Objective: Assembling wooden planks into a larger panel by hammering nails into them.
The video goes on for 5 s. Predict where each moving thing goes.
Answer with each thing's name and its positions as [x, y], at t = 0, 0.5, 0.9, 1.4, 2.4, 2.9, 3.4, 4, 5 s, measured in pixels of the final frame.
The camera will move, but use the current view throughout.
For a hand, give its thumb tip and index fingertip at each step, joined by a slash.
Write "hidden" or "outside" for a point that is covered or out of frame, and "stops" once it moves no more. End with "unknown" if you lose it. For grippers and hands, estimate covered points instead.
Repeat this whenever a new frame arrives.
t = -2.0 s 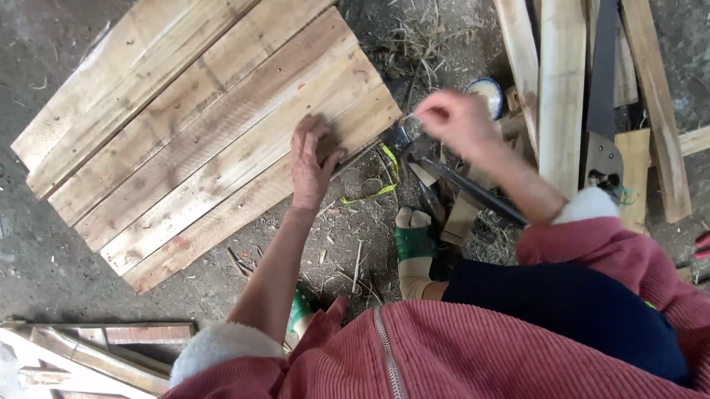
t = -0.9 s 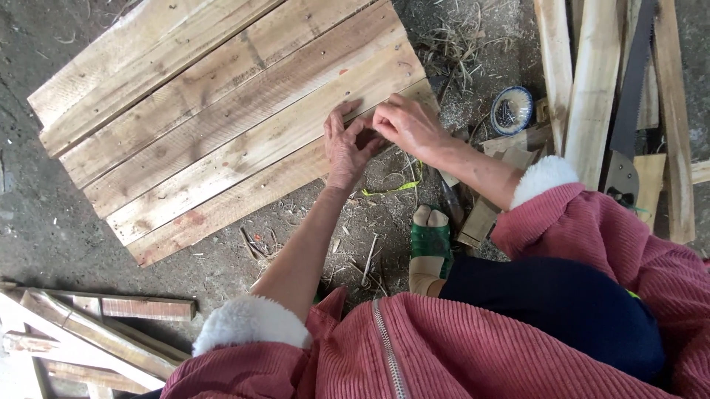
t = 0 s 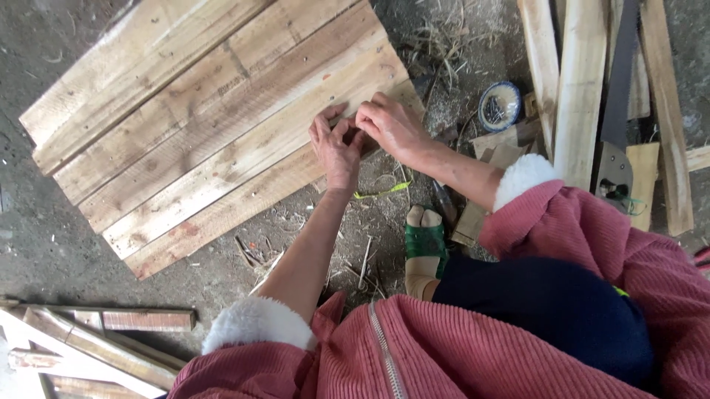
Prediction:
claw hammer with dark handle: [448, 142] [455, 160] [460, 173] [409, 144] [404, 144] [412, 140] [407, 152] [401, 149] [417, 139]
left hand: [370, 132]/[359, 128] [369, 130]/[359, 131] [370, 132]/[361, 133] [371, 136]/[359, 136] [369, 138]/[361, 134] [366, 138]/[359, 137] [359, 140]/[357, 138] [365, 136]/[358, 134] [280, 192]/[302, 205]
right hand: [362, 125]/[366, 122] [408, 114]/[411, 109] [459, 179]/[467, 163] [403, 162]/[412, 140] [404, 157]/[414, 143] [403, 158]/[416, 139] [409, 168]/[422, 148] [406, 163]/[418, 146] [413, 155]/[425, 140]

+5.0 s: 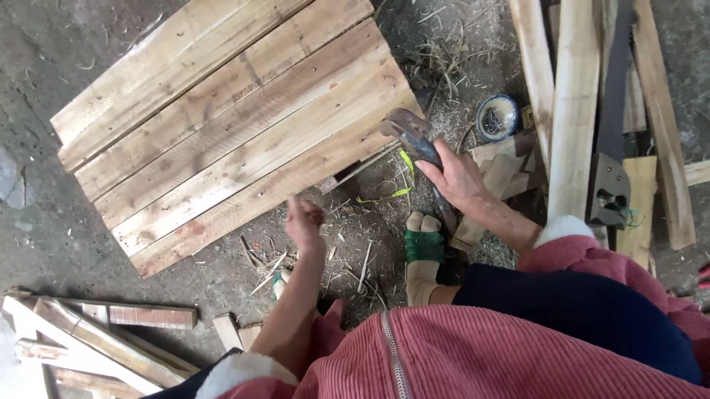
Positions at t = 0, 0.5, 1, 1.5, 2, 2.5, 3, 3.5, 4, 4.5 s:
wooden plank panel: [235, 124] [231, 131] [225, 134] [233, 121] [238, 122] [245, 119] stops
claw hammer with dark handle: [422, 149] [414, 150] [426, 126] [471, 146] [439, 146] [429, 141] [427, 138] [420, 140] [421, 141] [417, 135]
left hand: [288, 196]/[308, 209] [261, 192]/[268, 188] [243, 185]/[246, 184] [255, 176]/[259, 175] [268, 181]/[275, 179] [295, 195]/[316, 212] [369, 115]/[369, 121] [364, 116]/[361, 125] [377, 127]/[377, 127] [373, 128]/[373, 130]
right hand: [417, 164]/[429, 150] [410, 163]/[423, 154] [420, 143]/[433, 136] [459, 157]/[472, 156] [430, 160]/[445, 153] [418, 157]/[432, 149] [418, 154]/[432, 140] [413, 157]/[428, 137] [420, 156]/[433, 141] [415, 148]/[431, 137]

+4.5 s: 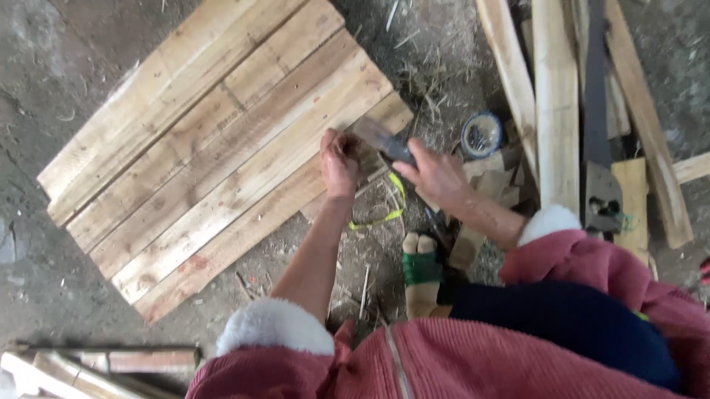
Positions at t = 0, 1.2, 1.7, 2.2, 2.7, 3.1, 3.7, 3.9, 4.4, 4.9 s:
claw hammer with dark handle: [396, 150] [403, 147] [397, 149] [387, 145] [398, 141] [397, 147] [385, 145] [409, 139] [454, 177] hidden
left hand: [354, 145]/[354, 147] [361, 144]/[354, 138] [353, 172]/[330, 123] [351, 162]/[332, 119] [351, 163]/[331, 119] [350, 164]/[329, 118] [348, 163]/[329, 119] [347, 164]/[328, 120] [297, 191]/[305, 191] [239, 214]/[251, 209]
right hand: [395, 162]/[410, 149] [399, 162]/[412, 140] [396, 166]/[409, 153] [389, 155]/[401, 142] [392, 162]/[406, 143] [395, 162]/[411, 147] [389, 156]/[401, 147] [405, 155]/[421, 149] [451, 190]/[463, 178] [384, 161]/[383, 148]

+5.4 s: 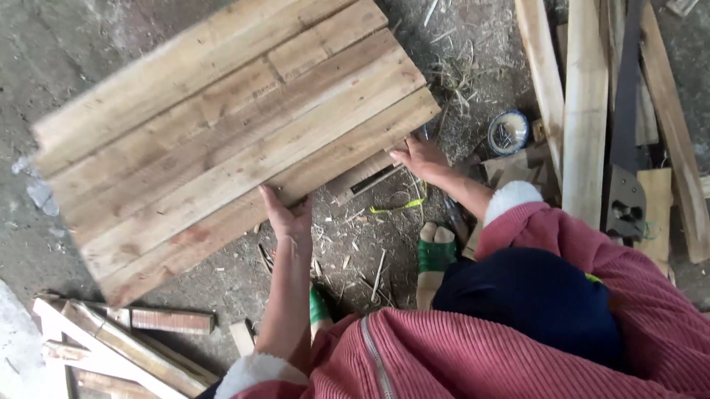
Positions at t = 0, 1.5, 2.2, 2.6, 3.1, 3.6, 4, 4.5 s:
wooden plank panel: [235, 133] [253, 156] [223, 230] [223, 230] [223, 230] [205, 258] [206, 231] [288, 151]
left hand: [259, 187]/[276, 185] [273, 213]/[277, 207] [234, 263]/[234, 263] [140, 340]/[133, 318] [232, 305]/[250, 297] [195, 312]/[202, 311] [140, 356]/[139, 343] [149, 284]/[175, 263]
right hand: [393, 153]/[407, 143] [424, 123]/[422, 118] [420, 189]/[413, 199] [471, 138]/[449, 129] [415, 113]/[409, 77] [374, 228]/[322, 236] [338, 172]/[295, 181] [418, 111]/[366, 119]

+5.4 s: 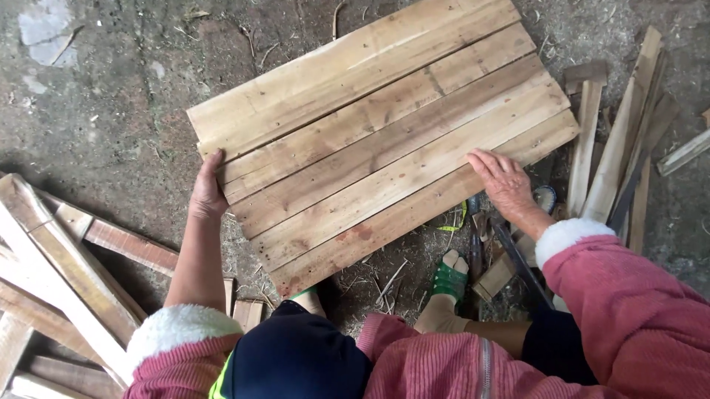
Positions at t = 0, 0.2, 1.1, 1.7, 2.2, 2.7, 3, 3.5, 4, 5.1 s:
wooden plank panel: [383, 139] [379, 142] [372, 149] [364, 147] [388, 139] [436, 98] [468, 99] [487, 112] [483, 113] [460, 117]
claw hammer with dark handle: [517, 257] [517, 257] [517, 257] [517, 257] [517, 257] [517, 257] [517, 257] [527, 258] [585, 243] [431, 114]
left hand: [217, 149]/[225, 148] [221, 148]/[219, 143] [205, 152]/[218, 143] [206, 132]/[220, 134] [240, 143]/[240, 136] [326, 78]/[329, 78] [336, 114]/[339, 113] [360, 149]/[368, 150] [354, 130]/[354, 128] [343, 134]/[332, 135]
right hand: [489, 178]/[467, 154] [490, 183]/[469, 156] [429, 244]/[410, 208] [481, 188]/[467, 203] [519, 176]/[514, 177] [561, 138]/[561, 139] [542, 179]/[541, 178] [512, 274]/[526, 258] [576, 271]/[577, 260] [427, 148]/[437, 139]

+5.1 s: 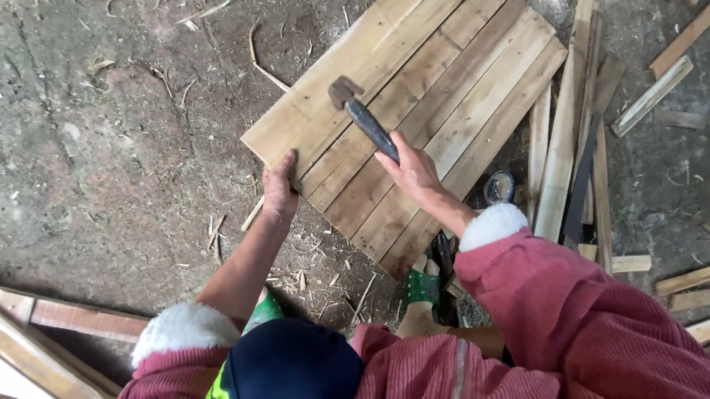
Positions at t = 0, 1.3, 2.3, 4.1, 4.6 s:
wooden plank panel: [405, 120] [409, 119] [420, 101] stops
claw hammer with dark handle: [371, 126] [376, 131] [547, 220] hidden hidden
left hand: [291, 152]/[280, 153] [296, 151]/[280, 152] [282, 176]/[297, 187] unknown
right hand: [376, 156]/[385, 145] [378, 157]/[387, 149] [563, 244]/[563, 229] [458, 168]/[460, 143] [439, 207]/[425, 188]

